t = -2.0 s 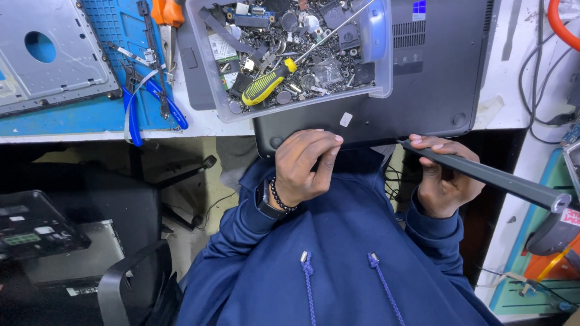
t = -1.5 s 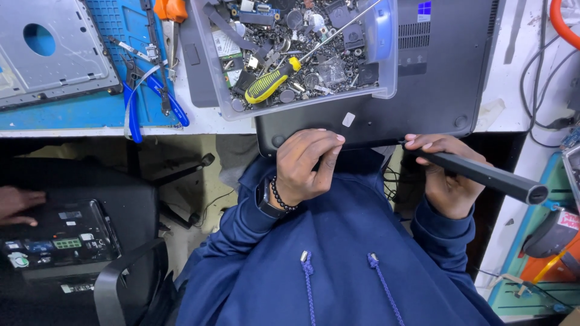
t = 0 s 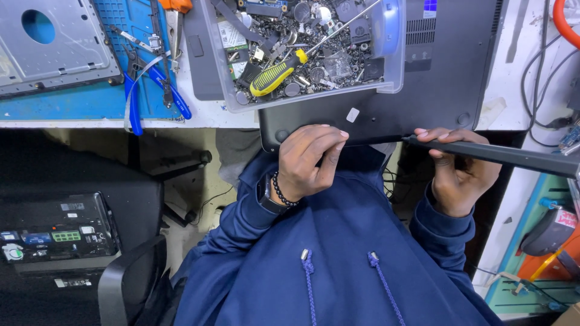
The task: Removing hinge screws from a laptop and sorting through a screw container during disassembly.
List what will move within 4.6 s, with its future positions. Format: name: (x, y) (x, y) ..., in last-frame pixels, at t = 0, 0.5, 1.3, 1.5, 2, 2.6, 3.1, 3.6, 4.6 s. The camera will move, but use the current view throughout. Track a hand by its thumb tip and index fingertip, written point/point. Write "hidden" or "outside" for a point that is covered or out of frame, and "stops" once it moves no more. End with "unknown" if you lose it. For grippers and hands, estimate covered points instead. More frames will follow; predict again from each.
grey electric screwdriver: (494, 154) (495, 154) (492, 162) (492, 163) (493, 163) (493, 162) (487, 169) stops

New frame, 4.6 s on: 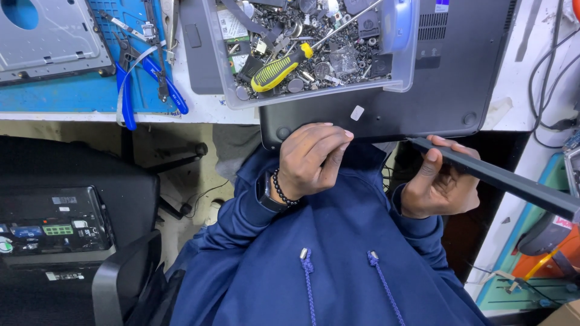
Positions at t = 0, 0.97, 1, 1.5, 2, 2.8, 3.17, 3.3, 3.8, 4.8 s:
grey electric screwdriver: (494, 176) (493, 174) (494, 174) (493, 173) (492, 173) (488, 169) (489, 173) (488, 171) (488, 178) (517, 189)
right hand: (439, 149)/(451, 146) (434, 147)/(445, 149) (435, 147)/(445, 149) (436, 149)/(446, 145) (437, 149)/(447, 144) (432, 151)/(446, 139) (431, 153)/(443, 146) (434, 151)/(443, 146) (433, 152)/(444, 145) (514, 199)/(554, 186)

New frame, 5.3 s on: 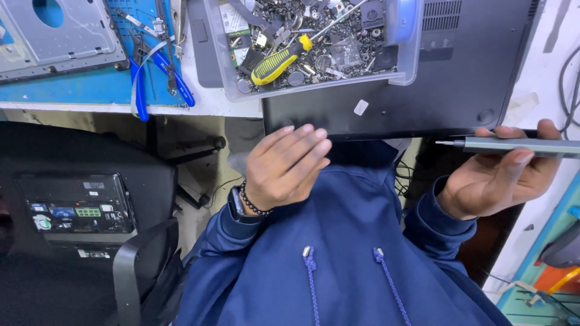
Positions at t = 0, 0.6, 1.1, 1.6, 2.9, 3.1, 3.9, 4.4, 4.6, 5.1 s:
grey electric screwdriver: (517, 146) (512, 134) (479, 85) (483, 84) (494, 78) (494, 78) (491, 76) (494, 75) (497, 75) (478, 85)
yellow and black screwdriver: (304, 43) (304, 43) (304, 43) outside stops
left hand: (326, 157)/(330, 144) (334, 154)/(344, 143) (303, 86)/(297, 68) (281, 2)/outside (312, 28)/(309, 27) (323, 28)/(325, 20) (325, 31)/(322, 12) (299, 49)/(310, 45) (307, 39)/(308, 35) (305, 51)/(296, 46)
right hand: (527, 151)/(545, 126) (489, 141)/(504, 114) (443, 99)/(451, 75) (436, 102)/(443, 81) (436, 100)/(441, 80) (434, 99)/(439, 77) (432, 95)/(438, 74) (432, 94)/(438, 74) (434, 95)/(439, 75) (436, 99)/(442, 77)

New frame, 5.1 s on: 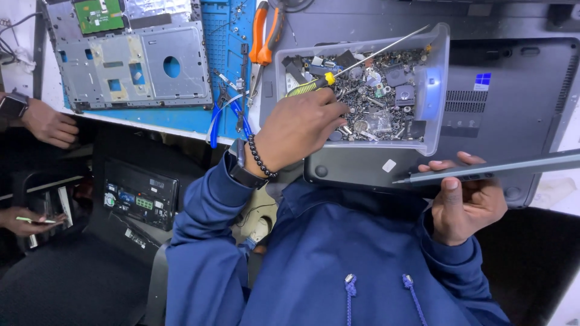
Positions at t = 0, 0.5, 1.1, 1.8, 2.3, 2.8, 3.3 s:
grey electric screwdriver: (491, 170) (494, 171) (488, 171) (484, 170) stops
left hand: (344, 122)/(338, 117) (340, 110)/(339, 106) (343, 116)/(331, 119) (312, 115)/(321, 122) (308, 121)/(316, 124) (311, 118)/(318, 121) (310, 125)/(323, 126)

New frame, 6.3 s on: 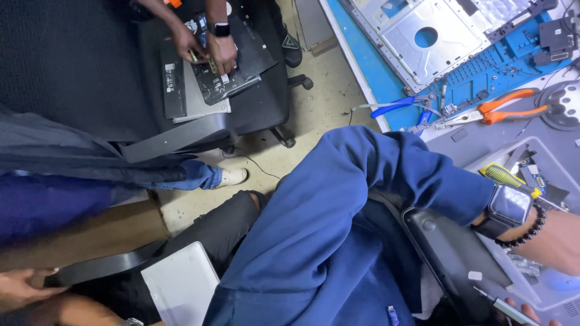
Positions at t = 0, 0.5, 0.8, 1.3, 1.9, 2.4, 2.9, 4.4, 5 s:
grey electric screwdriver: hidden hidden hidden (579, 296) outside outside outside outside outside

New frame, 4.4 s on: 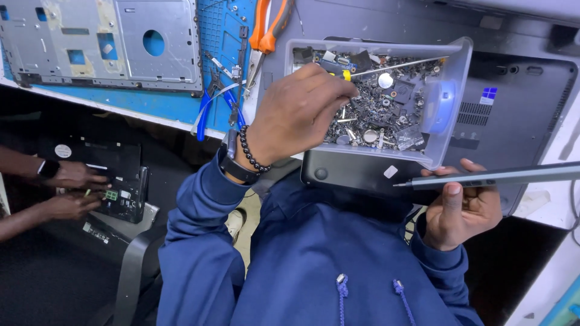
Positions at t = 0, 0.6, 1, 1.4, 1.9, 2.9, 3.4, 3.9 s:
grey electric screwdriver: (494, 177) (484, 176) (483, 177) (482, 177) (485, 178) (482, 180) stops
left hand: (340, 95)/(349, 94) (354, 112)/(359, 103) (360, 129)/(365, 111) (358, 122)/(365, 114) (331, 122)/(327, 118) (309, 123)/(315, 131) (329, 126)/(321, 127) (317, 120)/(321, 126)

